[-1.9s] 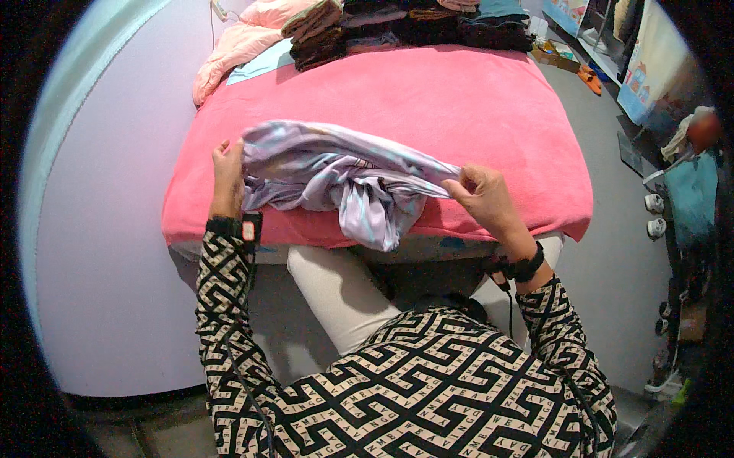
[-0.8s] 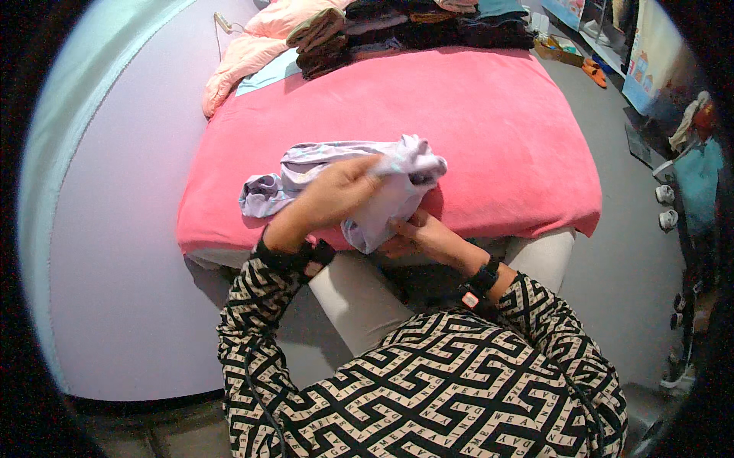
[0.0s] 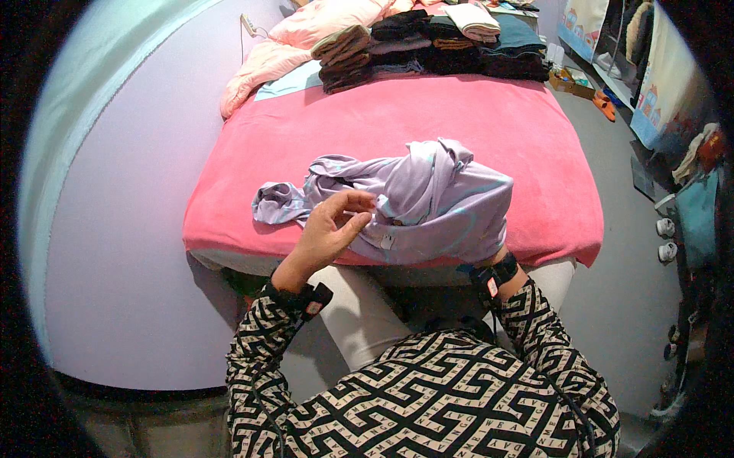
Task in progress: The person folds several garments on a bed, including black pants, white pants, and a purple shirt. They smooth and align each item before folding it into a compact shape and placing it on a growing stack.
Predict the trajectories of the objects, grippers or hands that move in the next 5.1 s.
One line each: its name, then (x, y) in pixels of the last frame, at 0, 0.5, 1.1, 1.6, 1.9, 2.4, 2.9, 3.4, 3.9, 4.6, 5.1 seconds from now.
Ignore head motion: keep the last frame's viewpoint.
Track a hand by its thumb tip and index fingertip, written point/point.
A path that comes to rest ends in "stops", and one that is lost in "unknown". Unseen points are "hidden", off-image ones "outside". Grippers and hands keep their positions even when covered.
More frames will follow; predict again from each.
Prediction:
purple long-sleeved shirt with bunny print: (401, 204) (404, 203) (363, 231) (359, 232) (355, 228) (374, 258) (428, 52) (448, 165) (462, 168) (479, 169) (492, 168)
left hand: (371, 217)/(371, 201) (310, 164)/(316, 168) (232, 265)/(233, 265) (342, 256)/(329, 232) (357, 310)/(360, 307) (377, 348)/(379, 320) (211, 148)/(216, 127) (347, 226)/(350, 221) (456, 233)/(469, 206) (497, 215)/(503, 205) (446, 152)/(446, 152)
right hand: (434, 228)/(433, 193) (460, 228)/(460, 190) (437, 288)/(414, 247) (407, 319)/(388, 309) (392, 193)/(389, 182) (326, 204)/(328, 205) (599, 61)/(607, 35) (594, 188)/(596, 175) (551, 183)/(550, 185) (560, 202)/(567, 191) (588, 199)/(586, 191)

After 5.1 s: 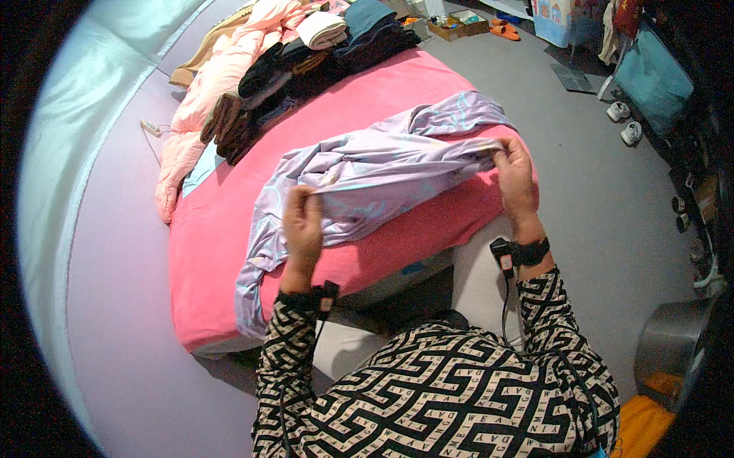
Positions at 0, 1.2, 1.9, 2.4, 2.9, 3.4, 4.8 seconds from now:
purple long-sleeved shirt with bunny print: (367, 181) (374, 252) (365, 231) (351, 251) (379, 236) (385, 230) (380, 242)
left hand: (315, 193)/(316, 193) (354, 340)/(360, 335) (331, 279)/(328, 280) (270, 274)/(278, 276) (277, 216)/(271, 213) (277, 213)/(276, 212) (287, 221)/(289, 230)
right hand: (494, 149)/(488, 142) (557, 224)/(557, 226) (388, 256)/(387, 247) (406, 161)/(403, 168) (449, 129)/(448, 124) (475, 108)/(475, 104) (457, 156)/(458, 153)

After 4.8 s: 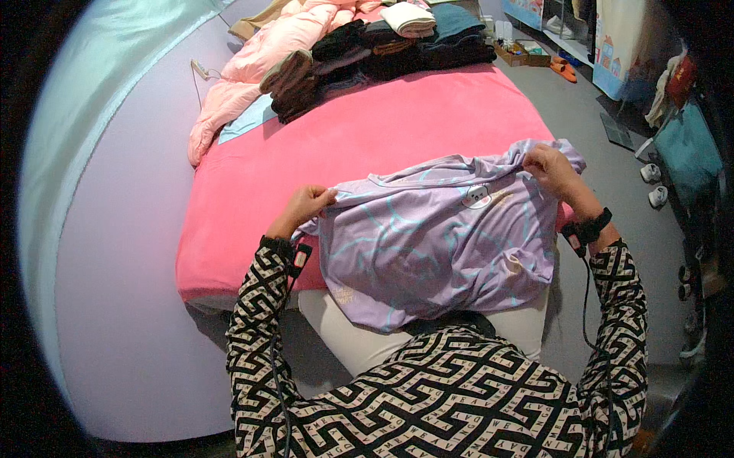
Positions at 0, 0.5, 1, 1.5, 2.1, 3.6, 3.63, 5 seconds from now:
purple long-sleeved shirt with bunny print: (434, 238) (436, 237) (435, 236) (436, 231) (429, 220) (409, 118) (410, 113) (391, 170)
left hand: (335, 192)/(333, 202) (355, 208)/(342, 199) (353, 195)/(345, 200) (354, 189)/(345, 190) (303, 167)/(309, 159) (196, 80)/(186, 84) (191, 82)/(182, 85) (210, 117)/(210, 135)
right hand: (530, 170)/(531, 167) (523, 167)/(524, 163) (523, 170)/(523, 166) (507, 168)/(507, 157) (503, 143)/(500, 135) outside outside (521, 5)/(522, 3)

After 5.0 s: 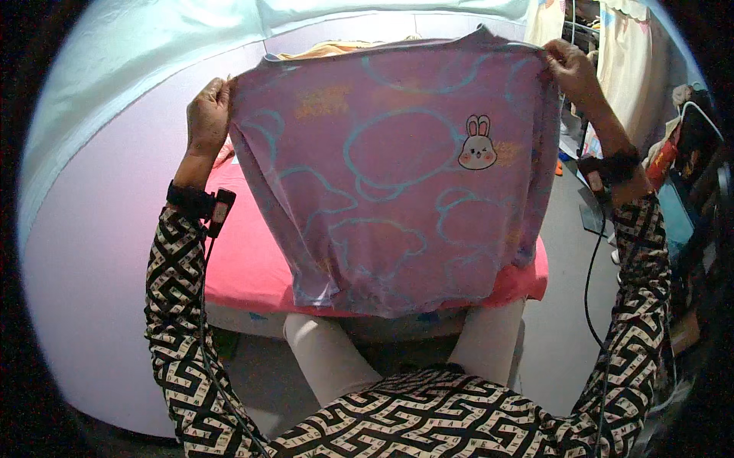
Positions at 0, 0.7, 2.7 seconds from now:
purple long-sleeved shirt with bunny print: (396, 177) (415, 190) (384, 177)
left hand: (230, 78)/(221, 98) (290, 214)/(292, 211) (165, 41)/(171, 39)
right hand: (540, 52)/(540, 52) (527, 191)/(525, 183) (603, 12)/outside

